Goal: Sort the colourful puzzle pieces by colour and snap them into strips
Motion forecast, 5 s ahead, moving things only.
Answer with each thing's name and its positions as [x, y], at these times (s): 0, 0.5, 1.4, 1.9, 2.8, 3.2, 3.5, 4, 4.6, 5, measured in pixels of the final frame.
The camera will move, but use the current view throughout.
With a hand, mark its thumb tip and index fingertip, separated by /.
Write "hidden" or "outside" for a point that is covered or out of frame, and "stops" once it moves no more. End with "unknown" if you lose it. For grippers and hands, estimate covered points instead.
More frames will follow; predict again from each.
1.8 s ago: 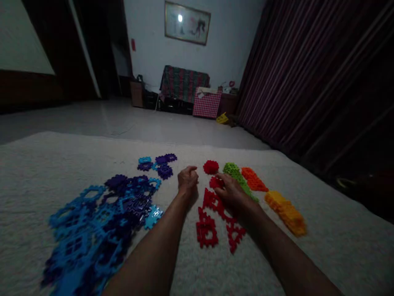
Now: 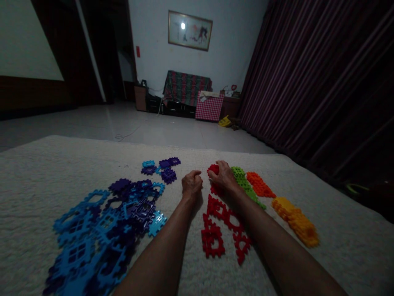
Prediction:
red square puzzle piece: [214, 189] [214, 189] [213, 184] [218, 175] [221, 173] [220, 176] [218, 178] [219, 180] hidden hidden
red square puzzle piece with cutouts: [217, 209] [217, 209] [217, 209] [217, 209] [217, 209] [217, 209] [217, 209] [221, 206] [221, 186] [219, 181]
right hand: [210, 171]/[212, 162] [218, 168]/[217, 161] [210, 187]/[215, 180] [213, 177]/[220, 166] [216, 175]/[223, 166] [216, 180]/[222, 170] [214, 181]/[222, 171] [218, 207]/[216, 196] [221, 195]/[218, 180] [222, 189]/[217, 176]

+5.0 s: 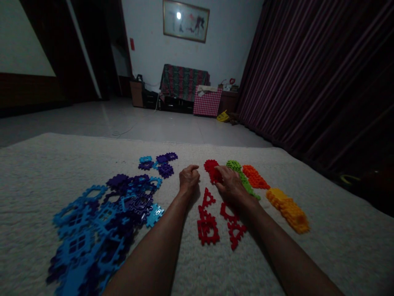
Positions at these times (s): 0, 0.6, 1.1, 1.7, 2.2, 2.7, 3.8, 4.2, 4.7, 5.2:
red square puzzle piece with round hole: [228, 211] [228, 211] [227, 214] [225, 202] [227, 196] [225, 197] [219, 178] stops
left hand: [195, 172]/[199, 167] [194, 172]/[199, 167] [195, 172]/[199, 167] [194, 172]/[199, 166] [195, 173]/[199, 167] [195, 172]/[199, 167] [196, 172]/[200, 168] [195, 173]/[199, 167] [198, 178]/[203, 173] [201, 197]/[208, 198]
right hand: [218, 182]/[214, 170] [221, 180]/[214, 171] [223, 209]/[218, 198] [225, 211]/[215, 193] [231, 201]/[225, 193] [233, 202]/[228, 199] [222, 183]/[216, 170] [228, 193]/[218, 182] [232, 212]/[224, 210] [234, 212]/[226, 209]

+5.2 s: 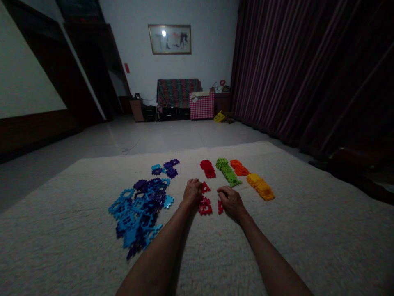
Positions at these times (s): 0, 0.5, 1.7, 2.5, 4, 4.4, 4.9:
red square puzzle piece with heart hole: [206, 209] [206, 209] [209, 212] [210, 173] stops
left hand: [199, 188]/[205, 188] [198, 182]/[199, 178] [196, 181]/[200, 178] stops
right hand: [221, 193]/[216, 192] [221, 194]/[216, 193] [209, 216]/[202, 208] [211, 178]/[206, 171] [214, 193]/[209, 191] [212, 193]/[208, 192] [217, 190]/[214, 191]

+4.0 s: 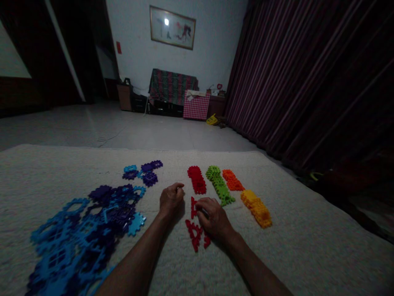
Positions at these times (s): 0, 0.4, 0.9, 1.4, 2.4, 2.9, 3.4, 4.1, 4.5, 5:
red triangular puzzle piece: [207, 241] [207, 241] [207, 241] [207, 235] [203, 220] [199, 219] [199, 215] [202, 214] [204, 188] [199, 190]
right hand: [200, 212]/[195, 209] [198, 213]/[194, 211] [206, 209]/[201, 209] [213, 235]/[207, 229] [209, 216]/[208, 218] [206, 213]/[205, 217] [205, 208]/[202, 209] [208, 208]/[202, 207] [207, 188]/[203, 187] [201, 200]/[197, 199]

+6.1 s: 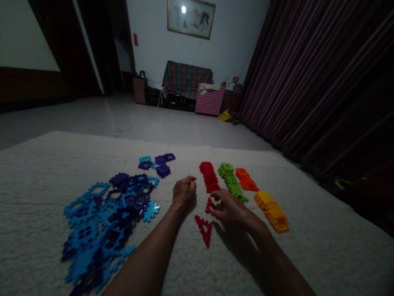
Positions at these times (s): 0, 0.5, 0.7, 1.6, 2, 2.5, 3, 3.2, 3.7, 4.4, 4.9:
red triangular puzzle piece: [211, 205] [212, 206] [216, 197] [216, 190] [213, 190] [213, 190] [213, 190] [213, 190] [213, 190] hidden hidden
red triangular puzzle piece: [205, 229] [205, 229] [205, 229] [205, 229] [205, 229] [199, 227] [210, 214] [208, 214] [211, 210] [215, 193] [215, 193]
right hand: [213, 211]/[207, 200] [218, 209]/[212, 208] [217, 202]/[213, 196] [213, 187]/[216, 188] [210, 197]/[208, 200] [204, 229]/[207, 225] [212, 210]/[210, 203] [216, 224]/[202, 206] [213, 215]/[212, 212] [213, 189]/[218, 191] [206, 207]/[204, 208]

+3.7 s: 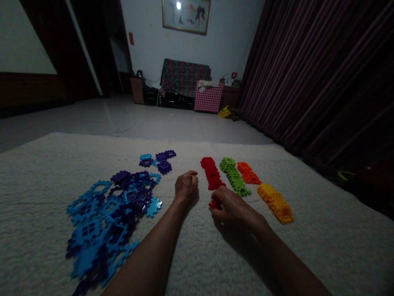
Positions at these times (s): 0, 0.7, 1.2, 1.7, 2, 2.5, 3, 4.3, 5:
red triangular puzzle piece: [214, 204] [218, 187] stops
pile of blue and purple puzzle pieces: [111, 219] [111, 219] [111, 219] [111, 219] [111, 219] [113, 216] [127, 205] [145, 203] [137, 205]
left hand: [193, 177]/[197, 174] [193, 177]/[197, 174] [193, 176]/[197, 172] [191, 198]/[197, 189] [182, 214]/[190, 207] [89, 185]/[92, 179] [119, 175]/[127, 173] [154, 156]/[160, 159] [119, 230]/[133, 190]
right hand: [216, 209]/[215, 206] [216, 184]/[220, 185] [208, 201]/[207, 202] [210, 206]/[205, 205] [206, 208]/[203, 202] [117, 233]/[134, 196] [107, 258]/[109, 216] [173, 196]/[174, 188] [161, 216]/[160, 205]

